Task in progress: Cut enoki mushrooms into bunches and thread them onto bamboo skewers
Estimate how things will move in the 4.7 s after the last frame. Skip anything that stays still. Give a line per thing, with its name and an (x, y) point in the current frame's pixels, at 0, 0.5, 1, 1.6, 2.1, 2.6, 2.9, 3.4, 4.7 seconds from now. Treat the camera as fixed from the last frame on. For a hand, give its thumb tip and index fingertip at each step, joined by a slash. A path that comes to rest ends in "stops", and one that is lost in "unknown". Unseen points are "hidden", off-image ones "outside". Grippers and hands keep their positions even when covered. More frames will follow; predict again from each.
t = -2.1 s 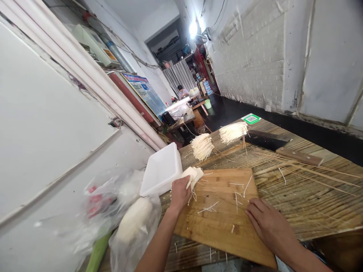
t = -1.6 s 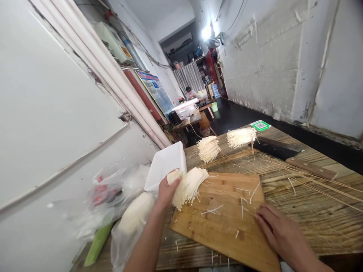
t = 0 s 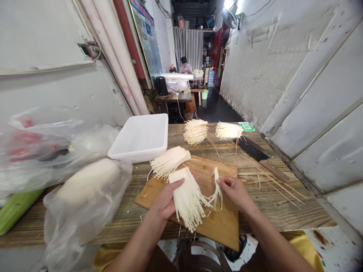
enoki mushroom bunch: (188, 198) (193, 206) (199, 212) (203, 210) (198, 212) stops
bamboo skewer: hidden hidden hidden hidden (225, 193) (236, 192) (231, 196) (231, 197) (232, 199)
left hand: (186, 180)/(192, 174) (195, 188)/(199, 182) (201, 192)/(206, 188) (206, 191)/(207, 183) (203, 190)/(203, 187) (201, 192)/(201, 189) (202, 194)/(201, 191) (204, 196)/(201, 188) (208, 196)/(202, 195)
right hand: (216, 179)/(219, 189) (206, 188)/(209, 189) (235, 190)/(226, 191) (211, 191)/(215, 197) (232, 192)/(226, 196) (266, 207)/(246, 195) (263, 206)/(244, 198) (262, 208)/(243, 199) (268, 210)/(245, 202)

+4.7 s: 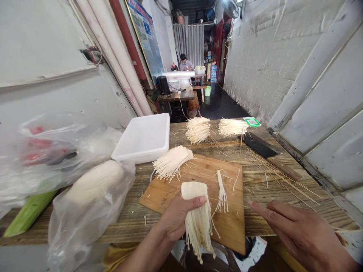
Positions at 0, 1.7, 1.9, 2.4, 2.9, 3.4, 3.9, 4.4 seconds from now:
enoki mushroom bunch: (198, 217) (201, 211) (202, 211) (204, 213) (206, 212) (209, 214) (211, 206) (214, 213)
left hand: (209, 199)/(204, 197) (213, 198)/(209, 185) (212, 197)/(209, 186) (217, 201)/(213, 186) (215, 197)/(213, 186) (218, 201)/(217, 189) (214, 195)/(217, 196) (219, 202)/(222, 201)
right hand: (277, 214)/(251, 205) (266, 211)/(245, 203) (268, 212)/(246, 203) (270, 215)/(246, 204) (271, 212)/(250, 204) (265, 211)/(244, 205) (262, 205)/(245, 201) (259, 211)/(236, 204)

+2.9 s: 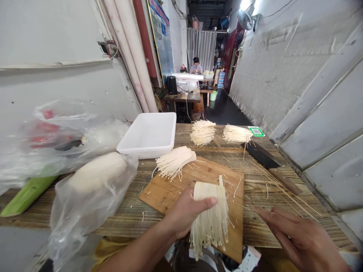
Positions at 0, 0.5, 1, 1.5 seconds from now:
enoki mushroom bunch: (210, 215) (213, 217) (215, 209) (219, 217)
left hand: (220, 201)/(217, 190) (224, 206)/(222, 194) (220, 199)/(221, 200) (225, 206)/(225, 206)
right hand: (275, 223)/(254, 212) (269, 222)/(248, 213) (266, 215)/(249, 209) (262, 220)/(240, 211)

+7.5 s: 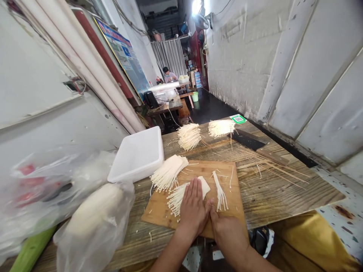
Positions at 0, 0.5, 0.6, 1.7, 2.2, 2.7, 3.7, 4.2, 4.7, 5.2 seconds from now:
enoki mushroom bunch: (186, 194) (194, 191) (195, 187) (219, 107) (221, 124) stops
enoki mushroom bunch: hidden hidden hidden hidden hidden hidden (173, 166) (171, 167) (172, 167) (157, 175)
bamboo skewer: hidden hidden (211, 200) (226, 106) (236, 121) hidden hidden hidden hidden hidden
bamboo skewer: hidden hidden hidden hidden hidden hidden (263, 156) (239, 181) (231, 187) (241, 193)
left hand: (209, 200)/(201, 180) (201, 200)/(192, 184) (188, 202)/(178, 188) unknown
right hand: (219, 224)/(210, 205) (213, 213)/(209, 204) (213, 210)/(207, 201) (222, 109)/(224, 105) (241, 122)/(244, 118) (268, 165)/(271, 164) (268, 167)/(271, 161) (247, 189)/(239, 184) (239, 196)/(232, 191) (249, 203)/(244, 197)

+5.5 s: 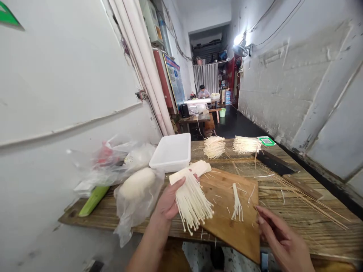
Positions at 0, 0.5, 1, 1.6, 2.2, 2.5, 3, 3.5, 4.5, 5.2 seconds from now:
enoki mushroom bunch: (192, 199) (207, 219) (207, 216) (211, 220) (211, 221) (211, 220) (211, 221) (213, 222) (213, 221) (217, 222)
bamboo skewer: (252, 205) (232, 215) (265, 193) (242, 211) (249, 213) (248, 211) (248, 212) (250, 214) (253, 217) (250, 212)
left hand: (188, 178)/(193, 173) (210, 198)/(212, 198) (210, 196)/(211, 198) (215, 200)/(217, 202) (216, 200)/(217, 202) (217, 201)/(218, 203) (218, 202)/(219, 204) (221, 202)/(221, 205) (222, 205)/(223, 205) (225, 203)/(225, 199)
right hand: (261, 222)/(256, 210) (251, 229)/(238, 219) (281, 210)/(269, 198) (268, 227)/(247, 211) (285, 227)/(259, 216) (284, 225)/(258, 213) (287, 224)/(258, 214) (291, 227)/(260, 215) (294, 234)/(262, 219) (283, 226)/(260, 214)

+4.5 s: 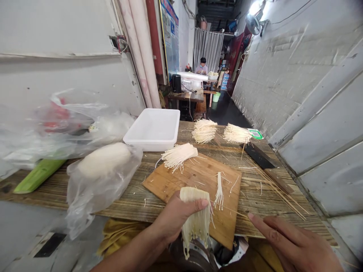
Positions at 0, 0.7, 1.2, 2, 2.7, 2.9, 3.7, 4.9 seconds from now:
enoki mushroom bunch: (196, 218) (200, 220) (215, 227) (213, 228) (215, 223) (215, 225) (221, 222) (225, 226)
bamboo skewer: (238, 213) (237, 209) (235, 215) (236, 219) (237, 217) (239, 220) (241, 221) (248, 227)
left hand: (210, 201)/(209, 199) (214, 201)/(212, 193) (231, 219)/(229, 216) (227, 217)/(226, 218) (227, 214)/(226, 217) (226, 214)/(225, 219) (229, 221)/(229, 214) (223, 224)/(231, 222)
right hand: (277, 234)/(248, 217) (270, 227)/(248, 213) (252, 231)/(232, 216) (254, 233)/(235, 219) (248, 224)/(235, 218) (251, 227)/(235, 221) (247, 226)/(232, 220) (254, 234)/(234, 225)

